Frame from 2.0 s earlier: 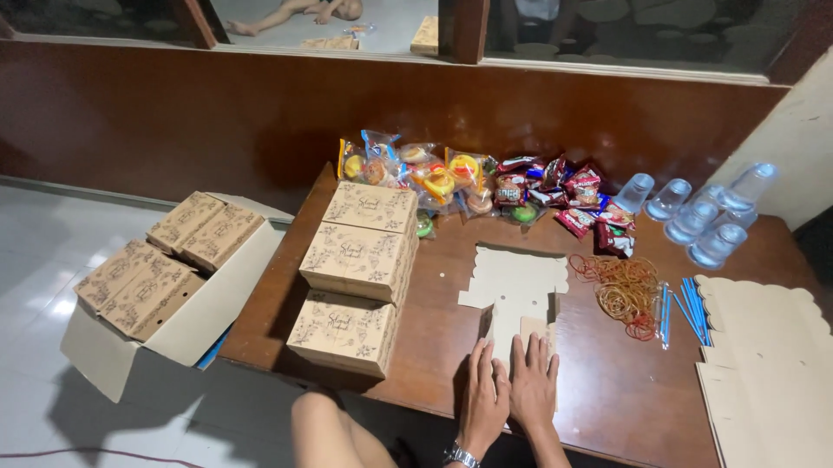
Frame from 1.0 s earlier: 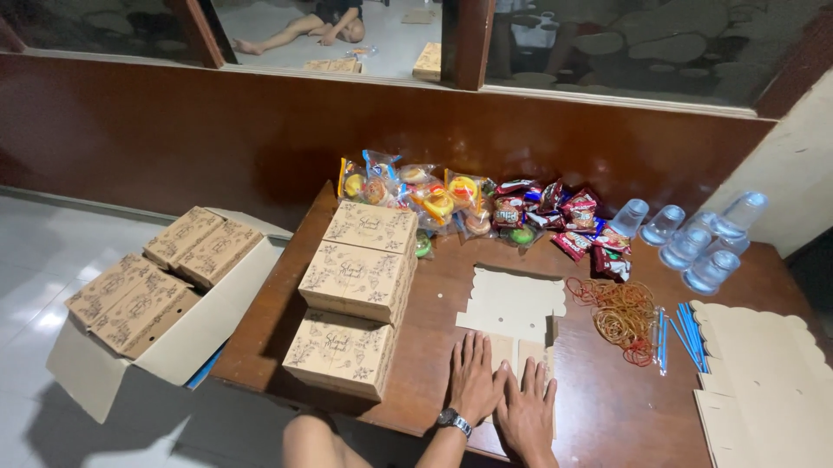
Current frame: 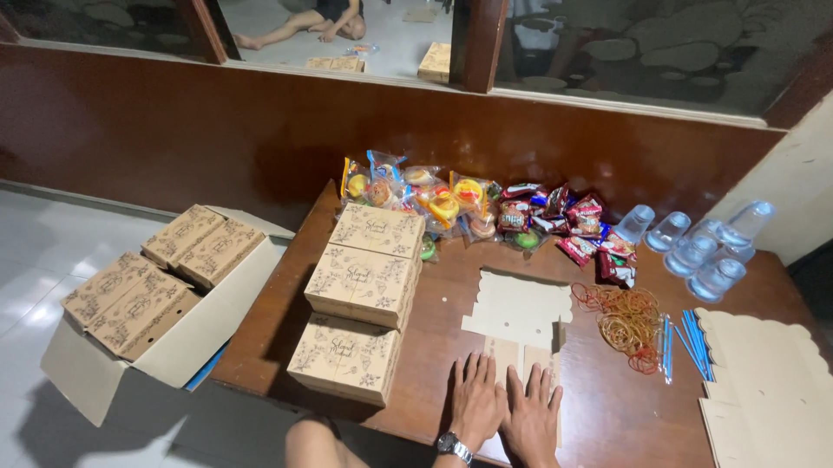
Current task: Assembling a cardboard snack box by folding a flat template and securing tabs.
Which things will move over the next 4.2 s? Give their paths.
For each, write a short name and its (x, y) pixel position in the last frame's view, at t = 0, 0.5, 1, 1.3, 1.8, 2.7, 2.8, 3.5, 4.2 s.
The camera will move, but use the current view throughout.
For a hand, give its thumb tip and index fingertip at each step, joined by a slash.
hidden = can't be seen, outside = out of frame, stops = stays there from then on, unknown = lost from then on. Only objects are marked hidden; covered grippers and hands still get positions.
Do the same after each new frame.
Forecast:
flat cardboard snack box template: (518, 360) (517, 361) (518, 357) (517, 358) (517, 359) (523, 359) (523, 361) (534, 377) (538, 382)
left hand: (502, 385)/(493, 356) (491, 405)/(488, 388) (486, 358)/(482, 329) (496, 356)/(496, 327) (503, 336)/(497, 309) (487, 376)/(490, 362) (483, 384)/(487, 369) (479, 420)/(478, 396) (485, 413)/(480, 401)
right hand: (500, 394)/(512, 366) (499, 395)/(509, 366) (499, 394)/(509, 366) (499, 395)/(507, 366) (499, 396)/(509, 368) (515, 394)/(531, 392) (527, 400)/(545, 402) (538, 400)/(539, 376) (497, 425)/(494, 405)

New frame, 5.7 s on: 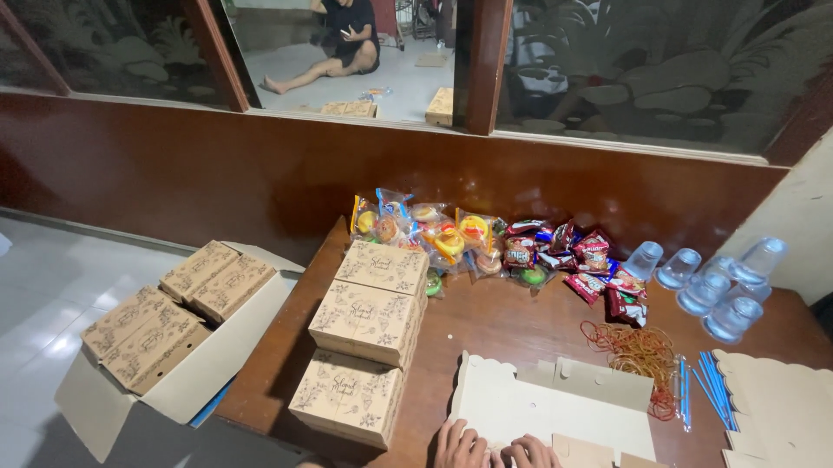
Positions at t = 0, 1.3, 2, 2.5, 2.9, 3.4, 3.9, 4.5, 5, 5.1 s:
left hand: (485, 451)/(480, 452) (465, 456)/(463, 442) (470, 451)/(454, 419) (469, 447)/(459, 427) (449, 426)/(445, 403) (492, 392)/(497, 361) (487, 389)/(496, 373) (493, 405)/(511, 381) (503, 406)/(503, 379) (499, 405)/(498, 378)
right hand: (500, 451)/(504, 458) (504, 452)/(501, 453) (480, 443)/(503, 450) (491, 447)/(500, 443) (494, 451)/(501, 445) (495, 453)/(504, 447) (493, 453)/(501, 448) (493, 452)/(502, 448) (492, 457)/(507, 441) (491, 454)/(507, 442)

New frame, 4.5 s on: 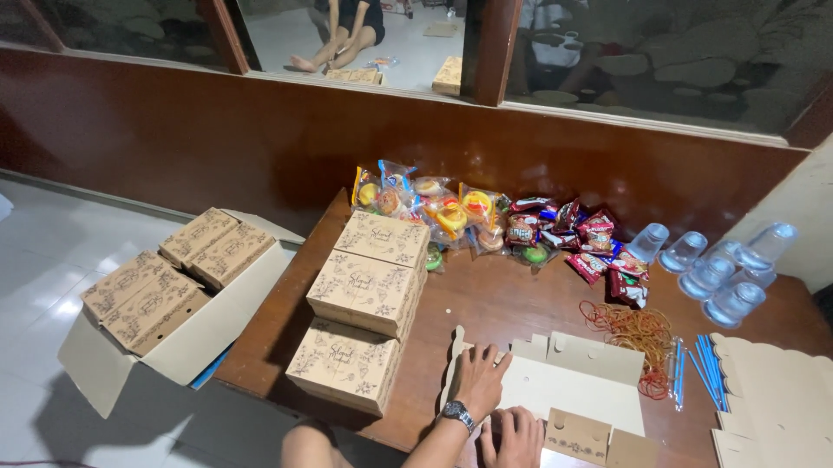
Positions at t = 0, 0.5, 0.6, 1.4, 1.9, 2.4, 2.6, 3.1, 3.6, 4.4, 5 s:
left hand: (489, 377)/(508, 355) (499, 378)/(500, 352) (495, 377)/(495, 351) (489, 382)/(476, 355) (492, 382)/(491, 351) (489, 383)/(474, 346) (488, 381)/(472, 350) (455, 397)/(441, 374) (465, 397)/(457, 361) (473, 375)/(472, 349) (473, 360)/(480, 343)

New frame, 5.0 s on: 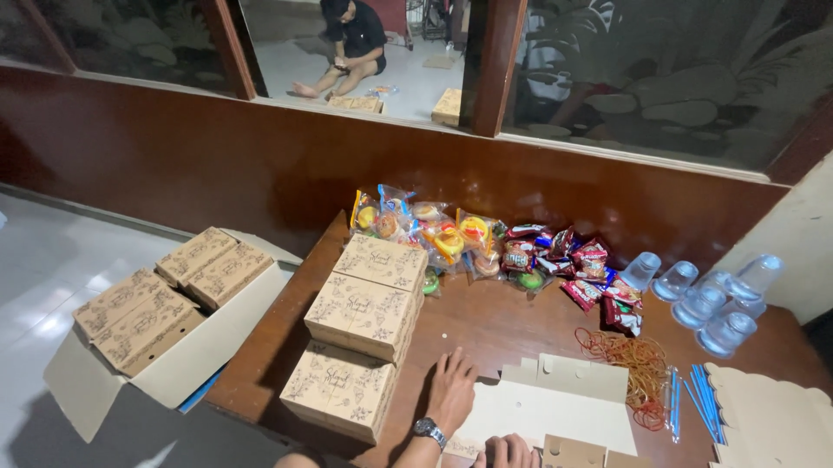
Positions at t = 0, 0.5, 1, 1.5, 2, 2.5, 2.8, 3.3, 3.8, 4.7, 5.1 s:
left hand: (469, 384)/(475, 367) (486, 421)/(493, 384) (478, 402)/(466, 372) (451, 369)/(462, 373) (459, 386)/(463, 374) (467, 384)/(455, 364) (466, 388)/(463, 356) (472, 392)/(468, 355) (469, 387)/(468, 368) (485, 406)/(475, 368) (493, 409)/(478, 374)

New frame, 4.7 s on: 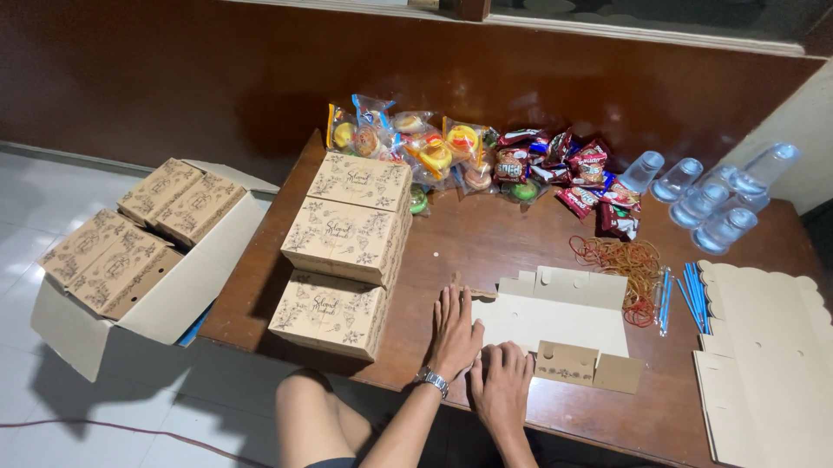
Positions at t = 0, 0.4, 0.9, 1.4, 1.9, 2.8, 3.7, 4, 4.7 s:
left hand: (478, 321)/(467, 287) (485, 324)/(470, 292) (484, 325)/(475, 297) (462, 324)/(470, 301) (449, 323)/(457, 308) (437, 334)/(448, 316) (437, 369)/(454, 344) (431, 361)/(449, 349) (436, 354)/(432, 351)
right hand: (479, 362)/(487, 356) (478, 362)/(489, 349) (485, 347)/(488, 343) (468, 316)/(471, 297) (462, 329)/(457, 307) (465, 332)/(457, 308) (474, 329)/(471, 318) stops

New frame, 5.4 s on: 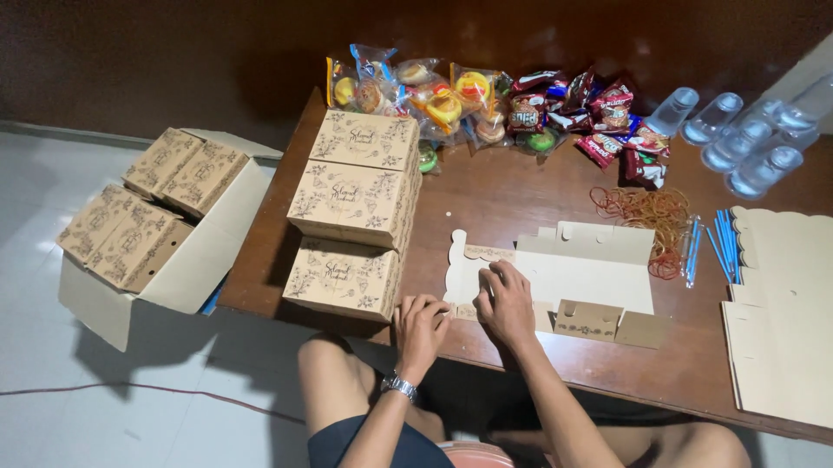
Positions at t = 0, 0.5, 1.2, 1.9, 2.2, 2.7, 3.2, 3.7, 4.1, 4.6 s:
flat cardboard snack box template: (552, 282) (554, 280) (553, 282) (553, 282) (553, 281) (553, 283) (554, 284) (555, 284) (553, 289) (529, 292)
left hand: (449, 317)/(448, 312) (453, 279)/(455, 273) (446, 270)/(463, 220) (453, 272)/(457, 254) (452, 269)/(459, 252) (449, 264)/(455, 253) (451, 263)/(460, 252) (452, 261)/(465, 249) (457, 274)/(451, 246) (540, 379)/(542, 358)
right hand: (484, 291)/(482, 273) (483, 289)/(482, 271) (484, 289)/(483, 272) (484, 289)/(483, 273) (485, 289)/(484, 272) (486, 290)/(484, 274) (485, 291)/(483, 275) (486, 290)/(484, 274) (483, 287)/(483, 272) (522, 228)/(518, 219)

